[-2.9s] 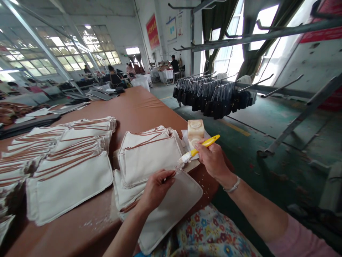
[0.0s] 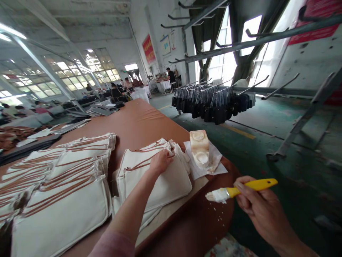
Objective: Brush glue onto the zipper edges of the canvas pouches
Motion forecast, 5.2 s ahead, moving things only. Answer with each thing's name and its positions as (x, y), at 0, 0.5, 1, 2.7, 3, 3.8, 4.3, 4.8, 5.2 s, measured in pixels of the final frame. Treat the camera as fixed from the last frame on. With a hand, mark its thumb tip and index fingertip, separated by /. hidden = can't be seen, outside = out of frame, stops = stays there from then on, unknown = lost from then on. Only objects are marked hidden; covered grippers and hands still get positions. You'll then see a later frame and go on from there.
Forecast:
yellow-handled glue brush: (239, 190) (225, 176) (218, 190) (212, 157) (211, 164) (207, 190) (204, 198) (216, 213) (218, 220)
cream canvas pouch with brown zipper: (163, 180) (173, 206) (178, 225) (138, 241) (148, 231) (155, 253) outside outside outside
left hand: (172, 159)/(170, 157) (184, 192)/(182, 189) (189, 210)/(187, 208) (135, 198)/(130, 218) (156, 190)/(155, 189) (175, 209)/(177, 209) (180, 228)/(182, 227) (183, 245)/(177, 242) outside
right hand: (239, 183)/(237, 188) (223, 167)/(223, 172) (219, 182)/(218, 187) (208, 158)/(206, 159) (210, 168)/(207, 167) (205, 183)/(206, 185) (203, 189)/(204, 193) (209, 202)/(212, 208) (209, 206)/(210, 208)

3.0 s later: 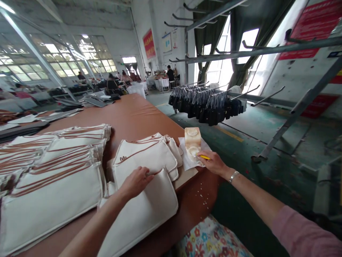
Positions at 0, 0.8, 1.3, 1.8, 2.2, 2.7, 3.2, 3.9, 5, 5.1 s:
yellow-handled glue brush: (201, 156) (196, 173) (194, 178) (202, 186) (203, 191) (202, 187) (208, 177) (225, 171) (215, 162) (206, 168)
cream canvas pouch with brown zipper: (142, 211) (148, 225) (151, 233) (138, 232) (121, 241) outside (49, 223) stops
cream canvas pouch with brown zipper: (145, 160) (145, 160) (145, 160) (145, 160) (145, 160) (145, 160) (142, 163) (160, 167) (176, 210) (176, 210)
left hand: (151, 176)/(149, 176) (168, 190)/(169, 191) (172, 203)/(173, 204) (173, 215)/(169, 214) (153, 226)/(146, 230) (69, 187)/(60, 193) (153, 149)/(152, 149) (161, 153)/(161, 152) (178, 195)/(177, 193) (180, 197)/(177, 196)
right hand: (201, 159)/(198, 158) (195, 167)/(196, 169) (193, 170)/(193, 175) (198, 178)/(199, 183) (197, 180)/(198, 184) (200, 180)/(203, 186) (209, 169)/(211, 179) (227, 164)/(227, 171) (211, 157)/(209, 162) (206, 162)/(205, 168)

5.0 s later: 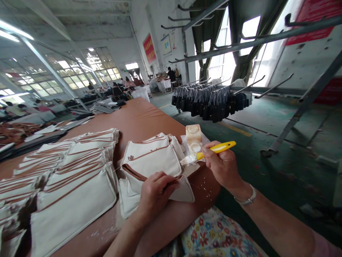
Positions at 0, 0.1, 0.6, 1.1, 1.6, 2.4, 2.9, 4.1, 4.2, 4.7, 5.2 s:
yellow-handled glue brush: (206, 153) (198, 159) (199, 174) (260, 145) (223, 160) (222, 163) (207, 164) (198, 157) (196, 159) (199, 168) (200, 177)
cream canvas pouch with brown zipper: (163, 186) (163, 187) (163, 190) (135, 195) (156, 216) (160, 219) (161, 215) (160, 212) (152, 210) (141, 209) (99, 242)
left hand: (177, 184)/(176, 183) (178, 185)/(175, 185) (174, 185)/(173, 186) (98, 130)/(127, 159) (158, 182)/(158, 178) (169, 187)/(167, 191) (167, 177)/(167, 177) (174, 193)/(174, 194) (175, 196)/(175, 198) (171, 201)/(172, 204) (79, 226)/(69, 227)
right hand: (202, 148)/(201, 153) (198, 153)/(198, 159) (197, 167)/(196, 174) (270, 138)/(268, 140) (225, 153)/(226, 159) (223, 156)/(224, 162) (207, 157)/(210, 160) (197, 151)/(198, 155) (194, 154)/(195, 157) (194, 165)/(195, 169) (196, 172)/(198, 173)

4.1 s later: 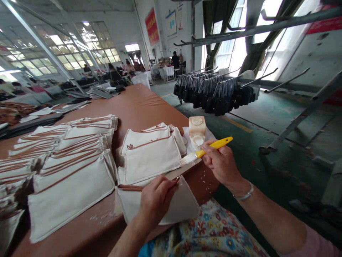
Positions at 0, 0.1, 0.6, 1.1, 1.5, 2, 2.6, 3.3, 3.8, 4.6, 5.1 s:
yellow-handled glue brush: (205, 151) (204, 153) (207, 164) (204, 172) (201, 171) (217, 137) (204, 136) (215, 142) (202, 145) (212, 163) (243, 154)
cream canvas pouch with brown zipper: (159, 202) (151, 200) (140, 197) (104, 225) (50, 209) (70, 196) stops
cream canvas pouch with brown zipper: (153, 158) (153, 158) (153, 158) (153, 158) (153, 158) (155, 154) (157, 158) (156, 166) (155, 171) (150, 187) (158, 176)
left hand: (175, 186)/(175, 186) (176, 189)/(176, 191) (173, 194)/(174, 197) (69, 221)/(57, 221) (82, 163)/(79, 166) (155, 142)/(154, 142) (158, 151)/(158, 149) (168, 155)/(171, 154) (172, 164)/(176, 160) (170, 181)/(168, 180) (159, 155)/(157, 161)
right hand: (204, 145)/(204, 149) (202, 148)/(202, 151) (202, 160)/(203, 165) (201, 167)/(202, 168) (202, 164)/(202, 167) (215, 134)/(215, 137) (202, 136)/(201, 137) (214, 141)/(213, 141) (200, 142)/(200, 145) (207, 153)/(208, 159) (246, 145)/(247, 154)

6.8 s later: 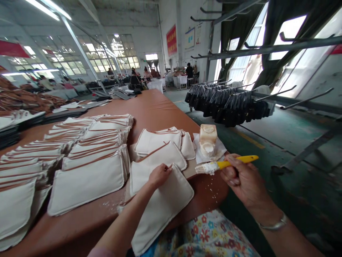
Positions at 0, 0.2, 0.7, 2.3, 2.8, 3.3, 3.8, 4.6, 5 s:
yellow-handled glue brush: (224, 164) (208, 160) (195, 164) (222, 168) (235, 164) (235, 166) (236, 169) (220, 155) (224, 153)
cream canvas pouch with brown zipper: (162, 205) (163, 205) (166, 208) (80, 190) (85, 188) stops
cream canvas pouch with brown zipper: (158, 161) (158, 161) (158, 161) (158, 161) (162, 161) (161, 169) (161, 169) (182, 196) (181, 194)
left hand: (171, 169)/(168, 170) (173, 172)/(174, 173) (178, 180)/(180, 179) (109, 153)/(107, 149) (163, 148)/(163, 149) (161, 154)/(162, 155) (168, 150)/(168, 153) (183, 173)/(187, 173) (183, 182)/(188, 182)
right hand: (227, 158)/(230, 164) (208, 155)/(211, 158) (195, 157)/(195, 162) (222, 161)/(225, 166) (236, 158)/(238, 167) unknown

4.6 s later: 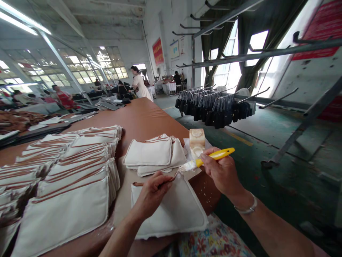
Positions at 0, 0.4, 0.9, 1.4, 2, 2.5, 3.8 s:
yellow-handled glue brush: (204, 161) (208, 158) (210, 171) (245, 158) (252, 161) (218, 168) hidden
cream canvas pouch with brown zipper: (170, 208) (170, 207) (156, 211) (169, 190) (161, 216) (169, 211) (176, 215)
left hand: (171, 183)/(176, 183) (171, 193)/(176, 192) (174, 199)/(178, 197) (163, 169)/(164, 169) (129, 185)/(129, 186) (173, 179)/(170, 183) (184, 193)/(185, 196)
right hand: (200, 155)/(199, 159) (205, 152)/(206, 156) (206, 165)/(207, 170) (247, 150)/(249, 155) (255, 155)/(263, 165) (219, 162)/(221, 167) unknown

